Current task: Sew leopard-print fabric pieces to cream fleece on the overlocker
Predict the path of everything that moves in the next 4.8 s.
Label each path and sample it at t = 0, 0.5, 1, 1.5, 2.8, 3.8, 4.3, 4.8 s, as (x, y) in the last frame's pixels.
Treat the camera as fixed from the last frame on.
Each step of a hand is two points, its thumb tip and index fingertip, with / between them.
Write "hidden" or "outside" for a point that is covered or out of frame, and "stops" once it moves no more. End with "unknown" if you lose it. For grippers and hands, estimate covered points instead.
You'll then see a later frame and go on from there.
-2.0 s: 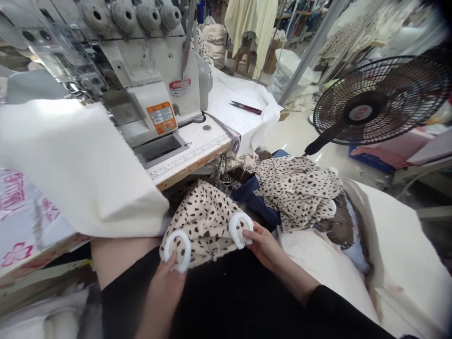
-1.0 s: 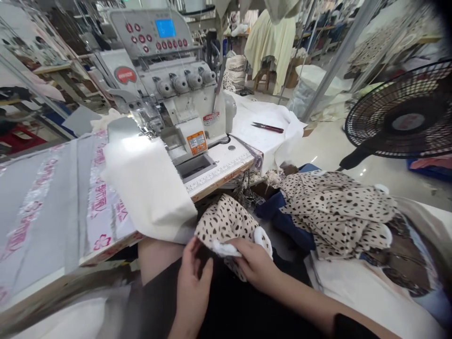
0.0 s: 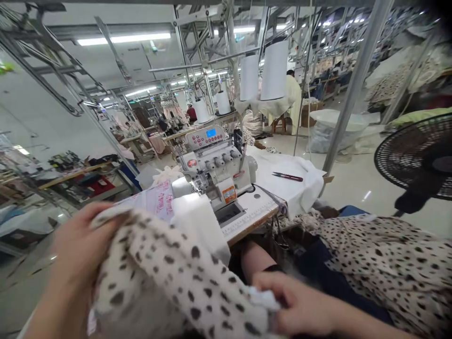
leopard-print fabric piece with ears: (173, 278) (184, 268) (199, 253) (198, 247) (206, 242) (204, 234) (196, 231) (188, 231)
left hand: (136, 220)/(131, 217) (183, 200)/(177, 200) (199, 197)/(197, 204) (198, 198)/(194, 205) (210, 209)/(206, 194) (194, 194)/(193, 197) (185, 184)/(190, 182) unknown
right hand: (271, 335)/(256, 315) (221, 244)/(214, 242) (210, 241)/(214, 242) (213, 251)/(224, 251) (217, 245)/(232, 244) (220, 239)/(233, 239) (211, 216)/(222, 221) (208, 211)/(214, 211)

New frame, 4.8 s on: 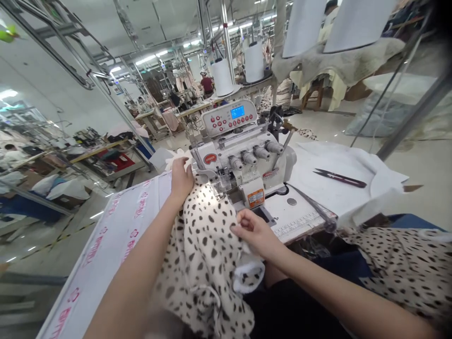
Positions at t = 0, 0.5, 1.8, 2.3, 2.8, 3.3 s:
leopard-print fabric piece with ears: (203, 254) (186, 247) (182, 250) (202, 292) (210, 320) (212, 304)
cream fleece piece: hidden (232, 243) (241, 275) (255, 320) (255, 311) (256, 296)
right hand: (231, 230)/(238, 225) (227, 284)/(224, 280) outside outside outside outside

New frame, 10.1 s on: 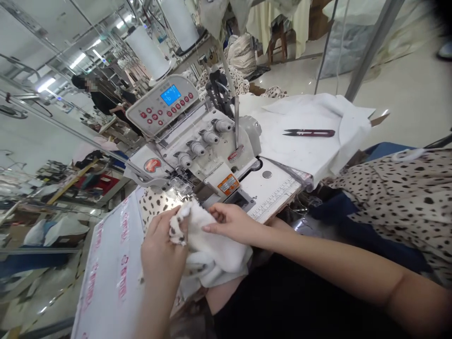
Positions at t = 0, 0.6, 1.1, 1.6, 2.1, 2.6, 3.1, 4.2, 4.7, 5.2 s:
leopard-print fabric piece with ears: (164, 209) (166, 212) (159, 212) (159, 218) (156, 218) (161, 219) (165, 224) (166, 226) (164, 235) (159, 231)
cream fleece piece: (215, 250) (213, 250) (210, 251) (212, 252) (212, 251) (212, 250) (219, 255) (217, 252) (209, 299) (221, 278)
left hand: (183, 221)/(181, 211) (184, 234)/(194, 214) (182, 231)/(190, 209) (180, 233)/(192, 209) (186, 234)/(195, 211) (179, 237)/(179, 221) (201, 236)/(200, 227) (174, 262)/(171, 254) (186, 275)/(159, 254) (179, 273)/(183, 254)
right hand: (205, 229)/(209, 220) (213, 241)/(231, 240) (209, 233)/(221, 235) (209, 235)/(225, 236) (211, 235)/(227, 238) (208, 235)/(217, 236) (211, 237)/(225, 241) (218, 251)/(220, 254) (185, 283)/(174, 276) (214, 264)/(225, 270)

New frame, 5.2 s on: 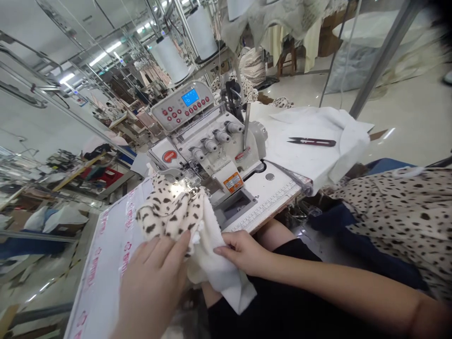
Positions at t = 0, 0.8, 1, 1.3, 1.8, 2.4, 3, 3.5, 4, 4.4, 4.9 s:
leopard-print fabric piece with ears: (173, 212) (178, 207) (178, 207) (176, 203) (174, 202) (164, 201) (169, 202) (165, 199) (171, 208) (183, 214) (193, 231)
cream fleece piece: (222, 264) (227, 266) (227, 263) (226, 258) (226, 256) (218, 242) (219, 242) (217, 241) (216, 240) (234, 254) (234, 258)
left hand: (188, 249)/(192, 234) (207, 237)/(212, 227) (206, 232)/(213, 223) (205, 226)/(209, 216) (202, 219)/(208, 205) (192, 211)/(195, 196) (197, 222)/(201, 206) (196, 213)/(196, 203) (187, 243)/(188, 232) (212, 233)/(218, 227) (192, 209)/(193, 203)
right hand: (217, 251)/(226, 258) (220, 240)/(231, 246) (219, 235)/(231, 241) (216, 228)/(223, 234) (217, 231)/(226, 237) (212, 222)/(225, 225) (215, 228)/(229, 231) (213, 222)/(228, 225) (219, 225)/(213, 216) (216, 216)/(228, 227) (211, 230)/(231, 231)

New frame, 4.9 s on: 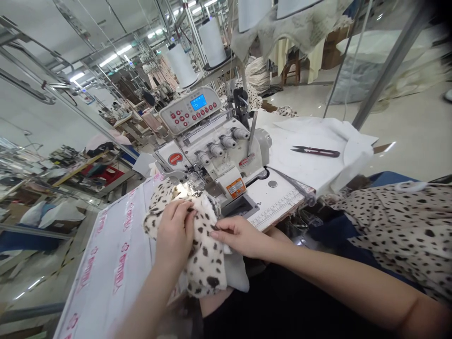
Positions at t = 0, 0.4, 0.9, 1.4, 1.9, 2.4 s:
leopard-print fabric piece with ears: (194, 235) (198, 237) (194, 233) (186, 226) (187, 243) (183, 282)
cream fleece piece: (235, 266) (234, 264) (232, 258) (229, 254) (239, 286) (248, 297)
left hand: (194, 213)/(195, 206) (197, 212)/(198, 208) (191, 197)/(192, 201) (225, 282)/(202, 266) (214, 326)/(221, 315) outside
right hand: (212, 235)/(232, 237) (214, 232)/(234, 235) (208, 213)/(225, 218) (225, 283)/(228, 280) (253, 317)/(244, 253) outside

